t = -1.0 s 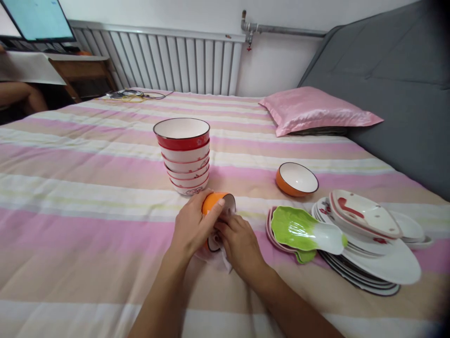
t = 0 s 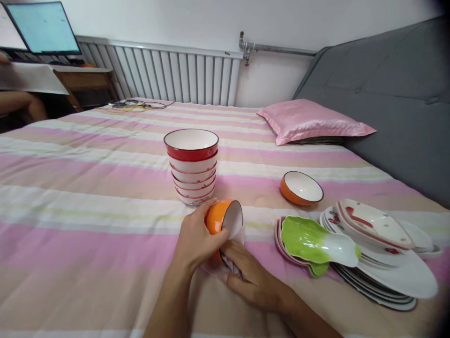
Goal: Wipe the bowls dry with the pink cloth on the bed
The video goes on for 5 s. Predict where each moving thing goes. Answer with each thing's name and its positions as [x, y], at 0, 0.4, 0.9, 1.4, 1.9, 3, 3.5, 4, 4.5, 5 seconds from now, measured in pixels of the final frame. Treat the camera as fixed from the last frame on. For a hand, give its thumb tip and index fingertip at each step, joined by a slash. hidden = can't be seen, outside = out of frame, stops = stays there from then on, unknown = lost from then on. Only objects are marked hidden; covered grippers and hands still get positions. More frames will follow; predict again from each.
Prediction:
orange bowl with white interior: [225, 229] [225, 234] [235, 221] [232, 223] [227, 232] [228, 231] stops
pink cloth: [226, 264] [231, 243] [237, 274] [241, 242] [232, 243] [229, 244] [236, 238] stops
left hand: [220, 228]/[220, 200] [218, 219]/[219, 205] [253, 231]/[222, 199] [225, 212]/[222, 203] [223, 215]/[222, 214] [222, 214]/[222, 206] [229, 214]/[222, 202] [233, 224]/[220, 202] stops
right hand: [222, 278]/[211, 262] [229, 265]/[216, 241] [232, 245]/[226, 246] [228, 261]/[214, 237] [231, 256]/[215, 241] [233, 256]/[216, 239] stops

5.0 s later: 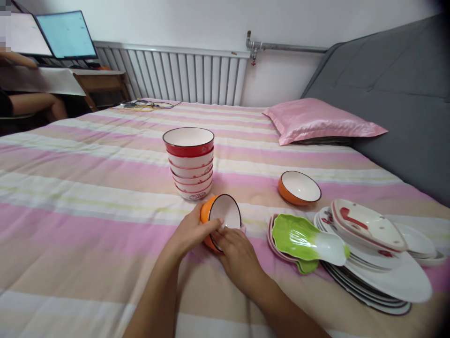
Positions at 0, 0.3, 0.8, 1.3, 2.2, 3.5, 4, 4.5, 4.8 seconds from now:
right hand: [222, 248]/[207, 229] [222, 249]/[207, 229] [224, 250]/[207, 231] [224, 250]/[207, 231] [223, 251]/[206, 232] [224, 251]/[207, 232] [223, 250]/[206, 231] [213, 256]/[203, 232] [211, 259]/[203, 229]

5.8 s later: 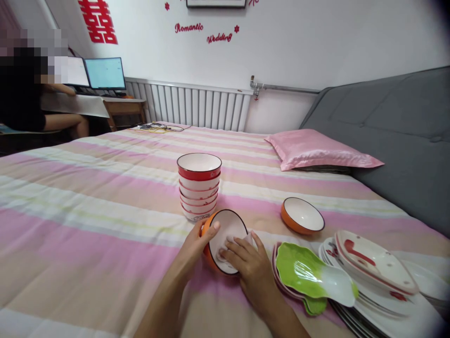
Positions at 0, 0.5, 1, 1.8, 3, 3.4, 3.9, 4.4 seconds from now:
orange bowl with white interior: [226, 242] [233, 239] [227, 240] [218, 235] [218, 238] [228, 240] [235, 249] [235, 252]
pink cloth: [229, 250] [244, 257] [228, 247] [230, 249] [231, 243] [240, 241] [246, 247] [246, 249]
left hand: [219, 222]/[219, 217] [232, 242]/[226, 218] [221, 232]/[221, 215] [208, 224]/[210, 224] [210, 226]/[213, 216] [219, 229]/[221, 212] [229, 241]/[229, 214] [228, 253]/[231, 221]
right hand: [237, 255]/[220, 252] [226, 270]/[215, 246] [236, 267]/[215, 247] [247, 250]/[243, 244] [246, 246]/[253, 243] [236, 250]/[241, 235] [234, 249]/[235, 237] unknown

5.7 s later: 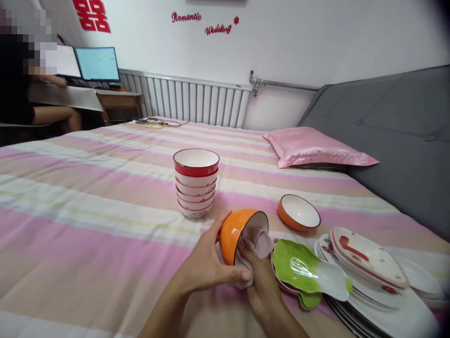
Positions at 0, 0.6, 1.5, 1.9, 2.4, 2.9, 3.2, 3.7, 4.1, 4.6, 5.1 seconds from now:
orange bowl with white interior: [243, 242] [242, 245] [224, 274] [226, 282] [245, 242] [246, 243] [242, 251] [227, 278] [218, 320] [239, 258] [245, 242]
pink cloth: [257, 247] [254, 251] [247, 254] [244, 254] [256, 253] [254, 254] [253, 250] [244, 255] [230, 264] [255, 254] [253, 257]
left hand: [250, 276]/[231, 211] [232, 272]/[236, 212] [205, 283]/[230, 233] [227, 268]/[235, 242] [245, 279]/[232, 211] [234, 268]/[233, 208] [225, 275]/[233, 216] [213, 285]/[235, 241] [218, 298]/[221, 292] [223, 263]/[226, 215] [240, 263]/[232, 206]
right hand: [241, 241]/[245, 229] [238, 246]/[247, 230] [234, 252]/[234, 235] [236, 255]/[231, 239] [244, 242]/[251, 230] [240, 244]/[247, 232] [239, 245]/[245, 232] [236, 254]/[236, 236] [225, 273]/[215, 259] [244, 245]/[247, 233] [245, 244]/[253, 231]

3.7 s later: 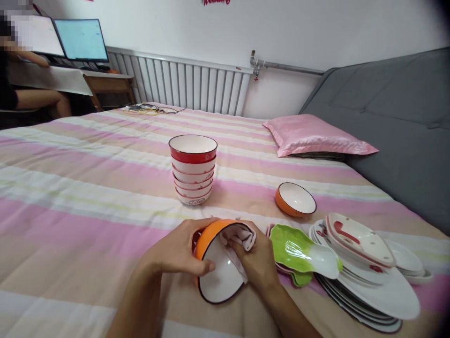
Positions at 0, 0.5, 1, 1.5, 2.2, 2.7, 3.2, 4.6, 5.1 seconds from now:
orange bowl with white interior: [224, 260] [214, 297] [235, 242] [242, 227] [224, 277] [243, 237] [240, 218] [129, 199] [161, 209]
pink cloth: [240, 239] [226, 248] [251, 238] [248, 241] [243, 252] [257, 234] [242, 244] [231, 249] [203, 268]
left hand: [209, 267]/[232, 227] [214, 278]/[218, 273] [219, 246]/[222, 201] [236, 247]/[228, 193] [212, 275]/[233, 245] [214, 240]/[226, 201] [235, 238]/[220, 191] [91, 206]/[98, 197] unknown
right hand: [233, 239]/[232, 222] [221, 256]/[212, 243] [241, 230]/[243, 219] [242, 229]/[249, 217] [231, 246]/[225, 231] [246, 226]/[246, 219] [241, 228]/[244, 215] [261, 218]/[235, 212] [222, 251]/[220, 241]

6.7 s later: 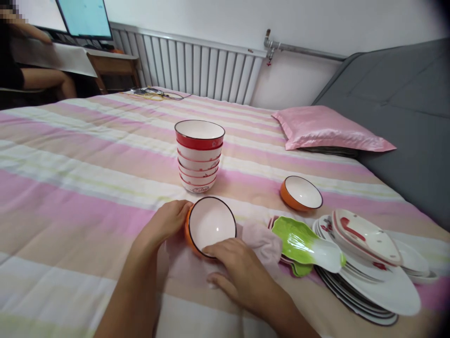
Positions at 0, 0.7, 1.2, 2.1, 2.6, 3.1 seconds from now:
orange bowl with white interior: [211, 227] [214, 237] [212, 231] [214, 234] stops
pink cloth: [250, 246] [247, 246] [229, 262] [238, 266] [249, 262] [223, 245]
left hand: [193, 205]/[196, 215] [195, 201]/[187, 208] [205, 203]/[196, 212] [210, 213]/[214, 201] [218, 207]/[213, 198] [218, 201]/[219, 200]
right hand: [210, 279]/[202, 256] [225, 272]/[208, 265] [239, 247]/[228, 238] [251, 276]/[262, 272] [255, 219]/[254, 230] [219, 256]/[207, 238]

